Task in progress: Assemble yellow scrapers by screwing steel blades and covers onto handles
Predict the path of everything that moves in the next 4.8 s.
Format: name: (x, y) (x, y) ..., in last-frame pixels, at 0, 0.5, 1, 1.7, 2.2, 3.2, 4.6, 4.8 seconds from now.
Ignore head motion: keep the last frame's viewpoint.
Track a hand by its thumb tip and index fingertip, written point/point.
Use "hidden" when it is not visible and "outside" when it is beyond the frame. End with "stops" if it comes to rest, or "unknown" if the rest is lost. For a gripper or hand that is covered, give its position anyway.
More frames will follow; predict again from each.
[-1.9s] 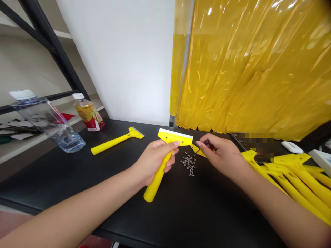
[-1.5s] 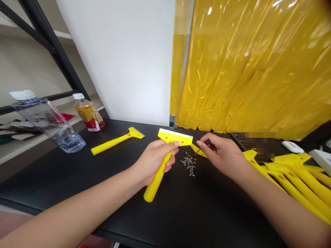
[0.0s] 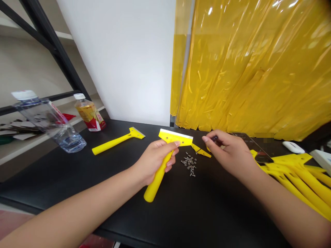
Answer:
yellow scraper with steel blade: (166, 158) (167, 170) (166, 169) (165, 167) (164, 164) (163, 163) (161, 159) (161, 160)
small dark red screwdriver: (210, 142) (208, 147) (207, 149) (207, 153) (202, 148) (201, 150) (198, 147) (196, 149)
left hand: (182, 142)/(174, 153) (186, 156)/(179, 164) (186, 155)/(180, 161) (185, 152)/(176, 160) (182, 147)/(175, 157) (180, 146)/(173, 155) stops
right hand: (204, 139)/(206, 143) (210, 141)/(210, 146) (207, 145)/(209, 149) (202, 153)/(209, 154) (205, 151)/(208, 151) (200, 154)/(207, 152) (201, 150)/(203, 148) (200, 154)/(202, 152)

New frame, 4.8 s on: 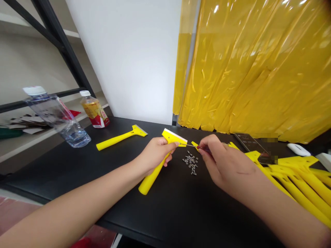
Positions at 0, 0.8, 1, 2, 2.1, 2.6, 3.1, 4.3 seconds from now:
yellow scraper with steel blade: (163, 157) (165, 158) (167, 155) (185, 161) (186, 164) (186, 164) (185, 163) (174, 150)
small dark red screwdriver: (199, 147) (203, 146) (222, 138) (206, 145) (204, 145) hidden hidden (212, 136)
left hand: (181, 143)/(173, 152) (179, 142)/(174, 151) (177, 141)/(175, 145) (192, 152)/(194, 160) (195, 157)/(197, 166) (195, 159)/(194, 166) (194, 156)/(193, 157) (182, 139)/(180, 137)
right hand: (202, 152)/(204, 150) (199, 148)/(203, 149) (213, 139)/(206, 136) (197, 148)/(196, 153) (197, 148)/(195, 153) (199, 146)/(190, 152) (200, 145)/(188, 150) (207, 135)/(200, 133)

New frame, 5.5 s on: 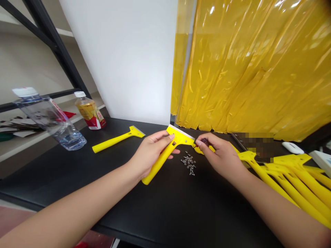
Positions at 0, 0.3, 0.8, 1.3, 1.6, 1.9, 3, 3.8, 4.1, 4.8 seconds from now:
yellow scraper with steel blade: (167, 150) (166, 150) (167, 149) (168, 149) (168, 149) (168, 149) (168, 149) (172, 167) stops
left hand: (176, 137)/(177, 136) (177, 137)/(177, 138) (179, 141)/(176, 138) (179, 141)/(178, 138) (180, 141)/(178, 138) (179, 142)/(178, 138) (180, 142)/(178, 139) (187, 156)/(186, 158) stops
right hand: (198, 143)/(197, 145) (198, 143)/(197, 145) (196, 144)/(196, 146) (200, 141)/(201, 143) (202, 139)/(203, 142) (202, 139)/(203, 143) (204, 139)/(204, 142) (206, 144)/(205, 143) (205, 146)/(205, 145) (204, 146)/(203, 146)

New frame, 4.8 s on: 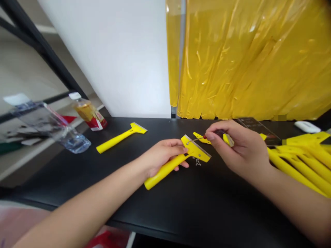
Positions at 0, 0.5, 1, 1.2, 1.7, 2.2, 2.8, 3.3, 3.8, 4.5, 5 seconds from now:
yellow scraper with steel blade: (179, 159) (178, 159) (178, 159) (178, 159) (180, 159) (178, 158) (181, 160) (179, 158) (170, 144) (171, 148) (174, 148)
small dark red screwdriver: (206, 136) (212, 134) (209, 138) (207, 138) (207, 139) (208, 140) (207, 141) (209, 139) (202, 148) (208, 134) (217, 131)
left hand: (192, 150)/(190, 150) (190, 147)/(189, 149) (188, 145)/(187, 149) (187, 145)/(187, 150) (188, 145)/(188, 151) (187, 144)/(187, 149) (192, 147)/(191, 151) (191, 145)/(188, 150) (175, 130)/(173, 134) (184, 148)/(193, 145) (182, 150)/(189, 149)
right hand: (208, 135)/(207, 136) (207, 137)/(205, 139) (209, 138)/(209, 137) (210, 138)/(210, 137) (209, 140)/(209, 139) (211, 139)/(212, 138) (206, 141)/(207, 141) (213, 138)/(214, 138) (198, 150)/(197, 153) (205, 134)/(202, 137) (221, 122)/(217, 129)

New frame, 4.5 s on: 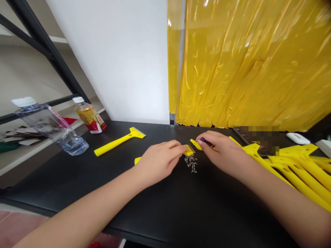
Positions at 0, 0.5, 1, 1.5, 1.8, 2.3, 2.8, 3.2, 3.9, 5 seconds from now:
yellow scraper with steel blade: (168, 154) (171, 154) (172, 155) (170, 154) (165, 150) (171, 146) (169, 146) (171, 148) (182, 158) (169, 147)
small dark red screwdriver: (204, 141) (211, 139) (207, 142) (209, 142) (217, 129) (211, 153) (202, 152) (202, 155) hidden (212, 142)
left hand: (181, 155)/(189, 152) (179, 156)/(185, 155) (181, 156)/(185, 157) (181, 158)/(189, 156) (178, 149)/(186, 142) (177, 142)/(178, 137) (176, 141)/(177, 135) (179, 141)/(179, 138) (189, 153)/(187, 154) (174, 134)/(173, 137)
right hand: (201, 142)/(198, 144) (215, 132)/(211, 138) (204, 137)/(203, 143) (215, 134)/(209, 139) (213, 130)/(211, 134) (212, 157)/(203, 161) (202, 154)/(198, 154) (201, 156)/(200, 159) (198, 142)/(192, 147) (200, 142)/(203, 150)

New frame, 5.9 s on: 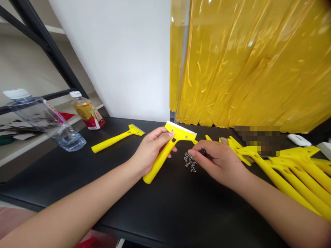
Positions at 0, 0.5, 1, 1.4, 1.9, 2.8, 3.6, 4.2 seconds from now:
yellow scraper with steel blade: (169, 147) (169, 147) (169, 147) (169, 147) (169, 148) (174, 165) (175, 169) (175, 169)
small dark red screwdriver: (201, 152) (200, 154) (214, 142) (212, 140) (208, 143) (219, 138) (209, 145) (208, 147)
small silver screw: hidden hidden hidden hidden hidden (192, 145) (187, 150) (186, 150)
left hand: (175, 133)/(174, 136) (176, 133)/(174, 136) (176, 134)/(175, 136) (176, 133)/(175, 136) (176, 134)/(175, 136) (188, 153)/(185, 155) (190, 156)/(187, 159) (190, 155)/(185, 158)
right hand: (190, 153)/(194, 159) (190, 154)/(193, 161) (202, 140)/(204, 149) (203, 137)/(206, 145) (199, 141)/(203, 149) (218, 131)/(218, 136) (208, 140)/(208, 144) (206, 142)/(209, 146)

